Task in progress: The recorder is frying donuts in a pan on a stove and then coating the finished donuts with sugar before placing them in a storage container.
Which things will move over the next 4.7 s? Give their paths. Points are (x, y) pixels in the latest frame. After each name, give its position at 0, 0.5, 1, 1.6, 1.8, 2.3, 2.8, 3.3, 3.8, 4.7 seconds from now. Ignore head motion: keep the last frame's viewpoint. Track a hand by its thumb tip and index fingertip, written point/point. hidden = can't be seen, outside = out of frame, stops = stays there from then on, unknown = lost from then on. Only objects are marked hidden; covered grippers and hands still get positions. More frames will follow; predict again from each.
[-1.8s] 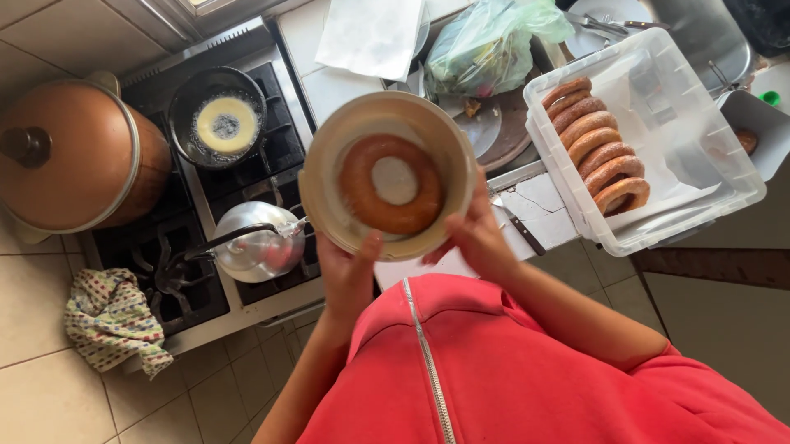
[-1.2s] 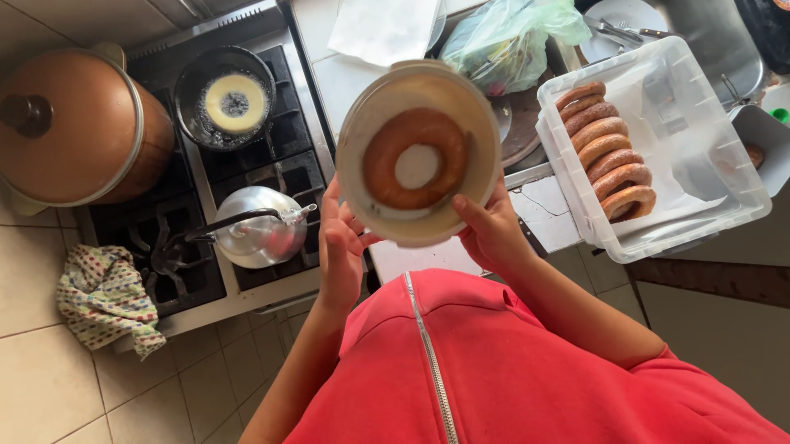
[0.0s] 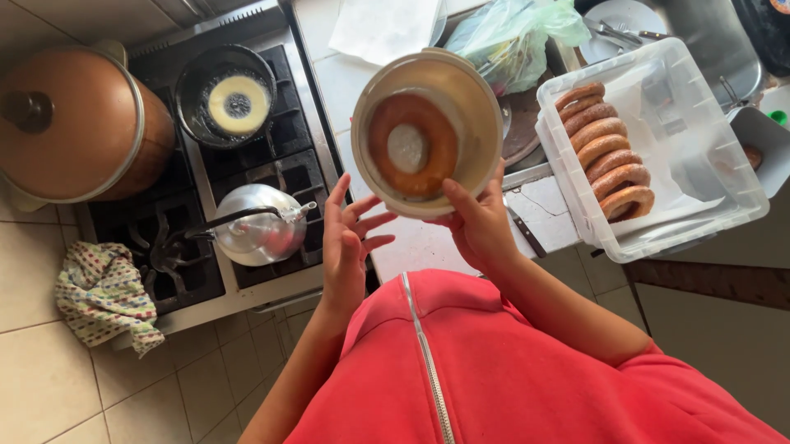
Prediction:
round cream plastic bowl: (427, 133) (392, 153) (396, 163) (420, 170) (430, 183) (446, 195) (432, 208) (428, 205) (424, 207) (417, 192)
golden-brown fried donut: (412, 146) (398, 146) (395, 160) (408, 187) (421, 199) (437, 207) (419, 212) (402, 211) (417, 213) (408, 186)
left hand: (344, 232)/(344, 175) (327, 237)/(342, 176) (320, 239)/(338, 181) (329, 224)/(345, 187) (316, 220)/(337, 190) (314, 220)/(340, 188) (371, 225)/(377, 202) (366, 222)/(378, 202) (359, 227)/(373, 202) (311, 211)/(353, 187)
right hand: (447, 187)/(465, 155) (436, 192)/(451, 153) (449, 186)/(454, 148) (456, 195)/(459, 163) (473, 190)/(465, 163) (491, 192)/(477, 167) (460, 194)/(472, 159) (440, 250)/(439, 238) (427, 167)/(431, 126) (481, 183)/(469, 168)

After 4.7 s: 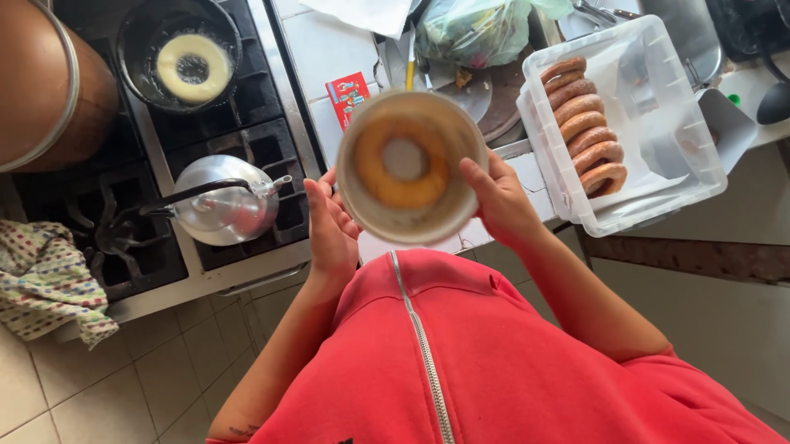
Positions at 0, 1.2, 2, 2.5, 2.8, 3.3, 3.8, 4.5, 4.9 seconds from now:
round cream plastic bowl: (411, 168) (454, 136) (427, 178) (456, 105) (435, 121) (434, 116) (432, 127) (415, 175) (417, 170)
golden-brown fried donut: (402, 162) (446, 142) (406, 181) (446, 122) (433, 137) (429, 115) (417, 140) (414, 176) (405, 174)
left hand: (302, 184)/(342, 161) (329, 216)/(364, 150) (348, 201)/(366, 161) (353, 221)/(363, 146) (379, 227)/(366, 152) (367, 228)/(359, 148) (353, 223)/(356, 151) (359, 200)/(363, 165) (373, 201)/(369, 173)
right hand: (477, 161)/(463, 145) (526, 172)/(519, 137) (501, 181)/(496, 91) (483, 170)/(497, 125) (475, 175)/(494, 128) (468, 179)/(485, 131) (463, 183)/(479, 135) (467, 191)/(470, 141) (404, 224)/(428, 199)

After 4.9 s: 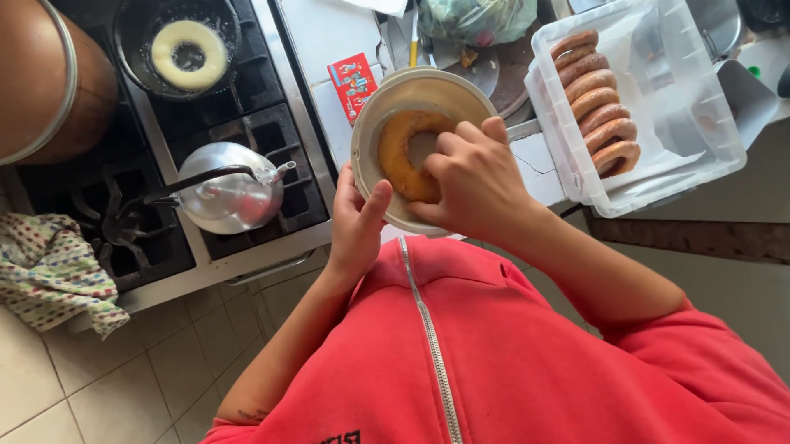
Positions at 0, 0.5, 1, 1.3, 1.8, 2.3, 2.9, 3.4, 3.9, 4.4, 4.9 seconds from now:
round cream plastic bowl: (426, 150) (424, 151) (423, 150) (426, 110) (442, 99) (458, 60) (466, 36) (410, 93) (417, 112) (414, 111) (401, 108)
golden-brown fried donut: (413, 154) (428, 162) (419, 150) (423, 113) (433, 108) (442, 76) (448, 58) (408, 103) (400, 129) (392, 124) (387, 131)
left hand: (382, 183)/(377, 156) (373, 179)/(380, 158) (355, 178)/(370, 141) (383, 187)/(371, 137) (326, 167)/(339, 110) (344, 177)/(361, 138) (347, 181)/(361, 138) (390, 189)/(374, 143) (400, 190)/(381, 151) (398, 194)/(380, 151) (389, 193)/(369, 155)
right hand: (414, 205)/(438, 179) (459, 155)/(446, 155) (491, 126)/(476, 80) (469, 158)/(467, 124) (475, 153)/(468, 115) (473, 133)/(477, 92) (463, 124)/(469, 96) (434, 157)/(437, 112) (415, 93)/(416, 57) (413, 90)/(425, 81) (412, 93)/(426, 88)

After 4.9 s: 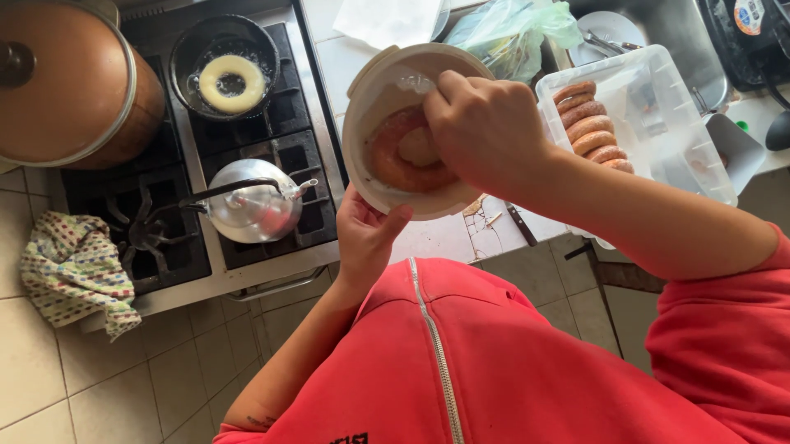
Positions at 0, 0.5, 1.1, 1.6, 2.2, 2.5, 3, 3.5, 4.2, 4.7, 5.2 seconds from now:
round cream plastic bowl: (422, 132) (423, 132) (446, 172) (430, 175) (426, 188) (417, 175) (422, 170) (453, 176) (449, 184) (453, 181) (457, 186)
golden-brown fried donut: (411, 149) (404, 148) (421, 171) (426, 191) (404, 196) (405, 196) (408, 189) (490, 139) (651, 205) (647, 212) (653, 208)
left hand: (407, 207)/(389, 173) (407, 210)/(390, 180) (374, 205)/(400, 196) (358, 195)/(383, 193) (356, 186)/(374, 184) (367, 190)/(375, 174) (354, 182)/(374, 184) (378, 182)/(402, 183) (396, 197)/(407, 197) (403, 199)/(411, 201) (407, 206)/(416, 204)
right hand: (435, 118)/(449, 114) (423, 126)/(447, 109) (474, 158)/(450, 165) (490, 193)/(486, 193) (476, 189)/(463, 193) (465, 188)/(458, 190) (462, 180)/(443, 179) (508, 148)/(503, 119) (639, 210)/(647, 203) (624, 217)/(628, 211) (623, 207)/(609, 181)

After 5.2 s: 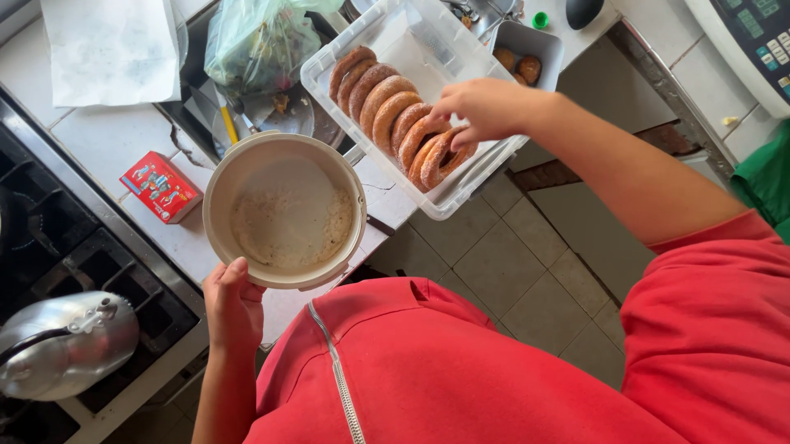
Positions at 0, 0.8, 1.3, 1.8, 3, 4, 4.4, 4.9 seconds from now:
round cream plastic bowl: (285, 211) (306, 254) (262, 289) (262, 289) (280, 226) (299, 262) stops
black-handled metal fork: (377, 224) (377, 224) (377, 224) hidden hidden (383, 204) (186, 165) outside
left hand: (236, 263)/(257, 248) (274, 287)/(265, 276) (317, 228)/(262, 177) (309, 189)/(241, 128) (209, 324)/(196, 320) (189, 354)/(144, 349) (65, 432)/(18, 439) outside
right hand: (457, 147)/(434, 127) (314, 214)/(311, 209) (279, 242)/(258, 186) (319, 183)/(261, 142) (321, 208)/(303, 186) (404, 218)/(411, 208) (214, 156)/(215, 146) outside

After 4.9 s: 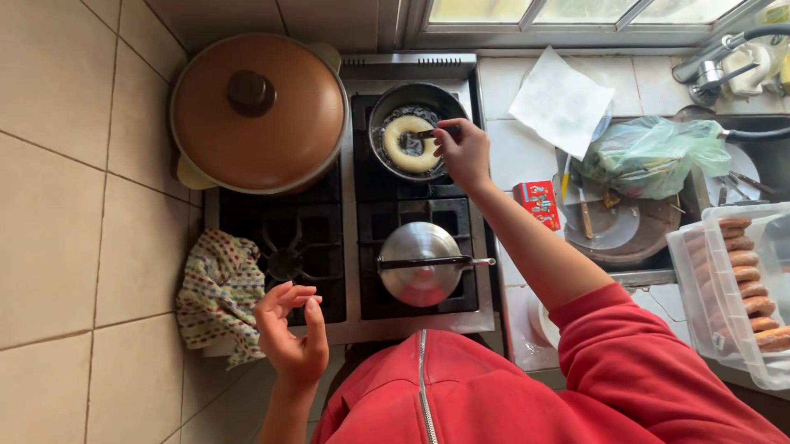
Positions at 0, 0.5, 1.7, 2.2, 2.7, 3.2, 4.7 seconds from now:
black-handled metal fork: (432, 133) (456, 131) (476, 134) (633, 219) (650, 329) (691, 353) (691, 353)
silver kettle with black handle: (420, 264) (420, 264) (420, 264) (420, 264) (420, 264) (420, 264) (429, 232)
left hand: (314, 302)/(292, 286) (313, 291)/(294, 274) (329, 305)/(314, 284) (373, 320)/(363, 302) (522, 363)/(517, 342) (631, 408)/(625, 391) (441, 209)/(437, 195)
right hand: (439, 129)/(439, 126) (487, 135)/(480, 130) (488, 140)/(493, 133) (643, 251)/(652, 245) (653, 352)/(658, 351) (701, 441)/(694, 380) outside/(539, 431)

